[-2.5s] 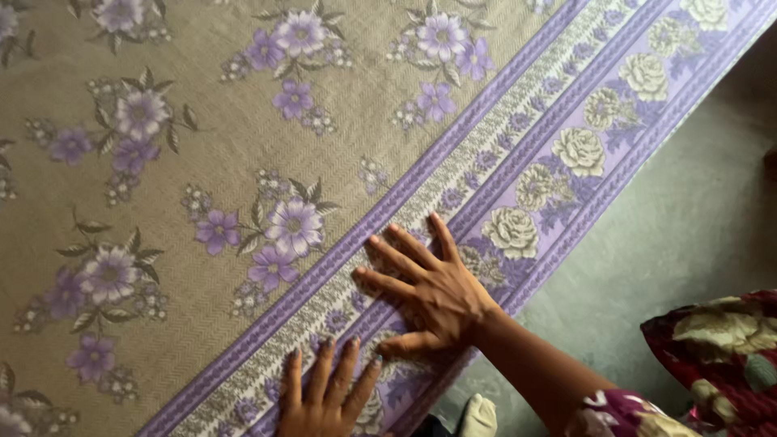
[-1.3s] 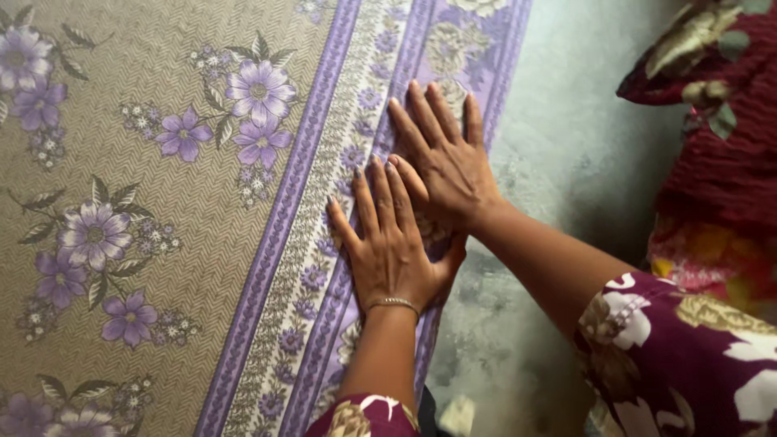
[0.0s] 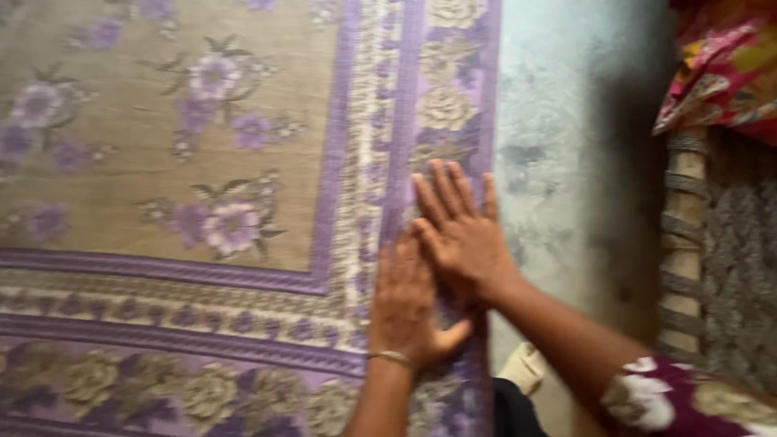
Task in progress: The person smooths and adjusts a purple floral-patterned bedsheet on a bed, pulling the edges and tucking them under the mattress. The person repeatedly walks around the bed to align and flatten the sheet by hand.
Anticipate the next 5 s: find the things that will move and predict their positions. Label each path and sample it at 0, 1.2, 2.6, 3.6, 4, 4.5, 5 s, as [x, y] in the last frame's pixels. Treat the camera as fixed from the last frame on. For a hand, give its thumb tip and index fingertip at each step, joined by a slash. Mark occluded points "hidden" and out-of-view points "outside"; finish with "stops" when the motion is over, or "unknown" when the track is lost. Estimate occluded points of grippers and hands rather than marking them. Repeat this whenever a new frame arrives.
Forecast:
purple floral bedsheet: [243, 206] [226, 288] [134, 362] [210, 341] [221, 363] [237, 361] [234, 350]
left hand: [471, 323]/[424, 237] [237, 395]/[197, 415] outside outside outside [331, 435]/[346, 410] outside
right hand: [419, 227]/[421, 178] [337, 380]/[365, 343] outside outside outside [429, 430]/[422, 403] [395, 434]/[408, 427]

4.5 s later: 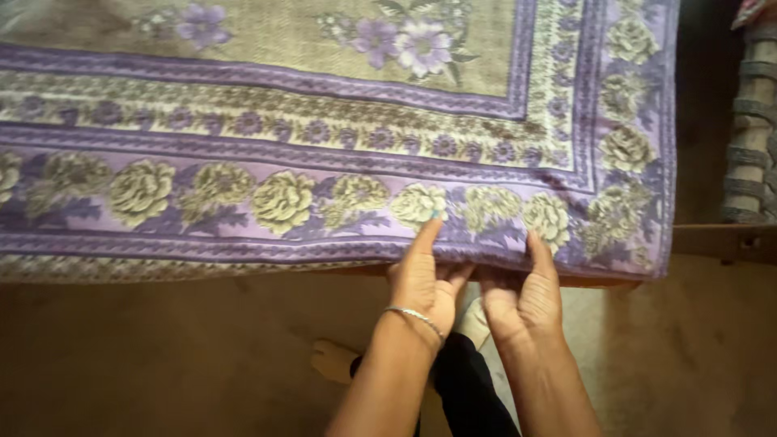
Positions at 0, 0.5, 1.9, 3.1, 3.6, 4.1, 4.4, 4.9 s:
purple floral bedsheet: [346, 140] [343, 129] [247, 79] [147, 113] [139, 126] [30, 94] [46, 97] outside
left hand: [439, 218]/[440, 219] [381, 246]/[376, 260] [85, 238]/[92, 260] outside outside outside outside outside
right hand: [537, 231]/[517, 226] [491, 245]/[494, 253] [240, 250]/[225, 263] [85, 232]/[124, 247] [84, 213]/[82, 219] [34, 217]/[57, 207] [46, 230]/[61, 228] outside/[12, 142]

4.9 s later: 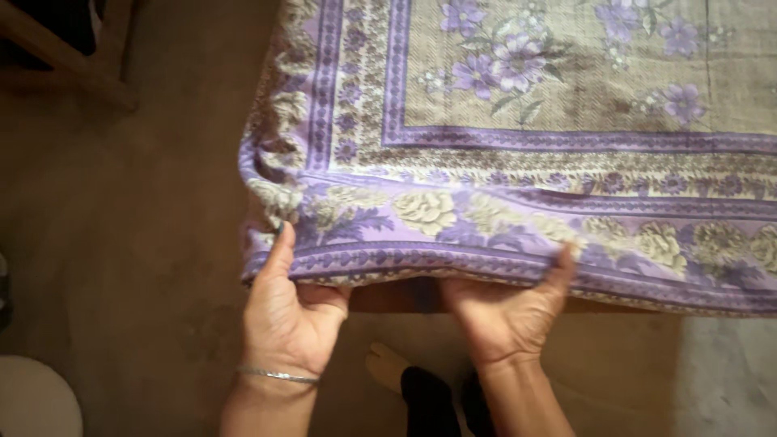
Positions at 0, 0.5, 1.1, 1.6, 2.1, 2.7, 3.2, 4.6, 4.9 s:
purple floral bedsheet: [516, 146] [522, 161] [515, 170] [521, 179] [512, 193] [558, 190] [568, 184] [609, 173] [615, 172]
left hand: [284, 227]/[294, 213] [290, 299]/[303, 295] [297, 306]/[305, 296] [299, 306]/[252, 330] [338, 242]/[329, 238] [439, 238]/[420, 250] [437, 237]/[419, 253] [456, 266]/[440, 238] [464, 249]/[434, 238]
right hand: [569, 250]/[502, 218] [512, 289]/[501, 290] [507, 309]/[486, 311] [488, 333]/[482, 344] [382, 260]/[418, 206] [463, 350]/[427, 349] [473, 360]/[465, 362] [512, 385]/[497, 386] [523, 390]/[496, 382]

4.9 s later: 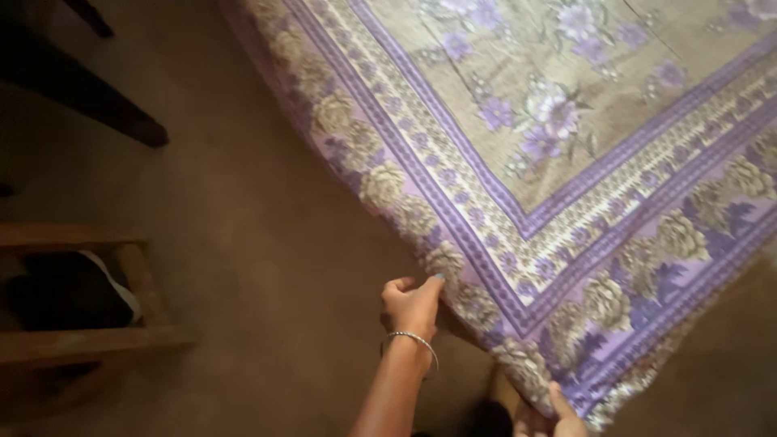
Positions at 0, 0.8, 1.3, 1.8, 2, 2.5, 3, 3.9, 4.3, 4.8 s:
purple floral bedsheet: [534, 152] [530, 122] [530, 94] [539, 88] [540, 78] [527, 45] [568, 66] [530, 83] [530, 65] [522, 29]
left hand: [439, 278]/[411, 278] [392, 176]/[375, 188] [409, 164]/[401, 175] [409, 122]/[412, 145] [419, 100]/[427, 111] [432, 87]/[428, 77] [475, 131]/[462, 146] [485, 149]/[468, 166] [431, 136]/[409, 165] [391, 107]/[373, 135]
right hand: [555, 374]/[530, 378] [463, 242]/[438, 249] [487, 222]/[458, 237] [494, 189]/[485, 199] [514, 156]/[501, 164] [579, 161]/[563, 147] [669, 212]/[636, 246] [770, 253]/[728, 291] [634, 212]/[597, 244] [505, 138]/[483, 165]

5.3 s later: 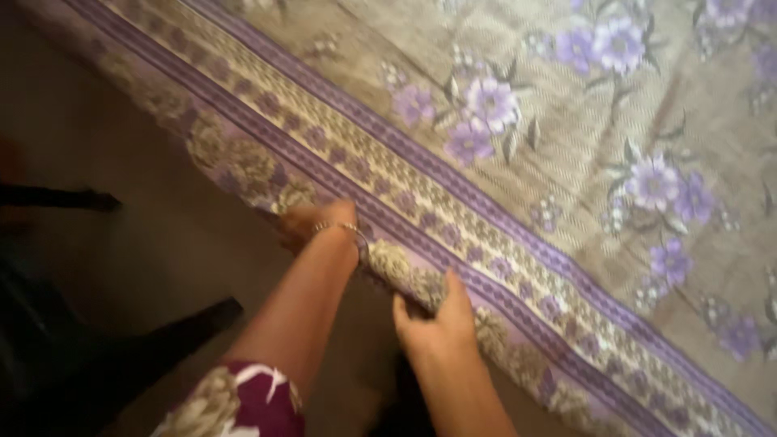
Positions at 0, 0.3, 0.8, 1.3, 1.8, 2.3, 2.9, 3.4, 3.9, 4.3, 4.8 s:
purple floral bedsheet: [510, 158] [497, 184] [490, 210] [497, 224] [505, 227] [511, 218] [497, 176] [499, 151] [487, 115] [508, 117] [522, 106]
left hand: [337, 209]/[307, 221] [319, 206]/[292, 214] [338, 194]/[334, 193] [337, 226]/[346, 213] [397, 222]/[396, 210] [341, 171]/[339, 175] [370, 202]/[342, 169] [438, 237]/[413, 157] [272, 115]/[244, 74] [307, 127]/[286, 129] [389, 101]/[360, 109]
right hand: [448, 269]/[433, 267] [443, 245]/[433, 251] [491, 270]/[477, 258] [489, 309]/[480, 298] [497, 317]/[498, 299] [462, 324]/[478, 302] [542, 312]/[538, 310] [610, 312]/[667, 278] [496, 202]/[524, 164] [354, 149]/[361, 111] [374, 191]/[389, 151]

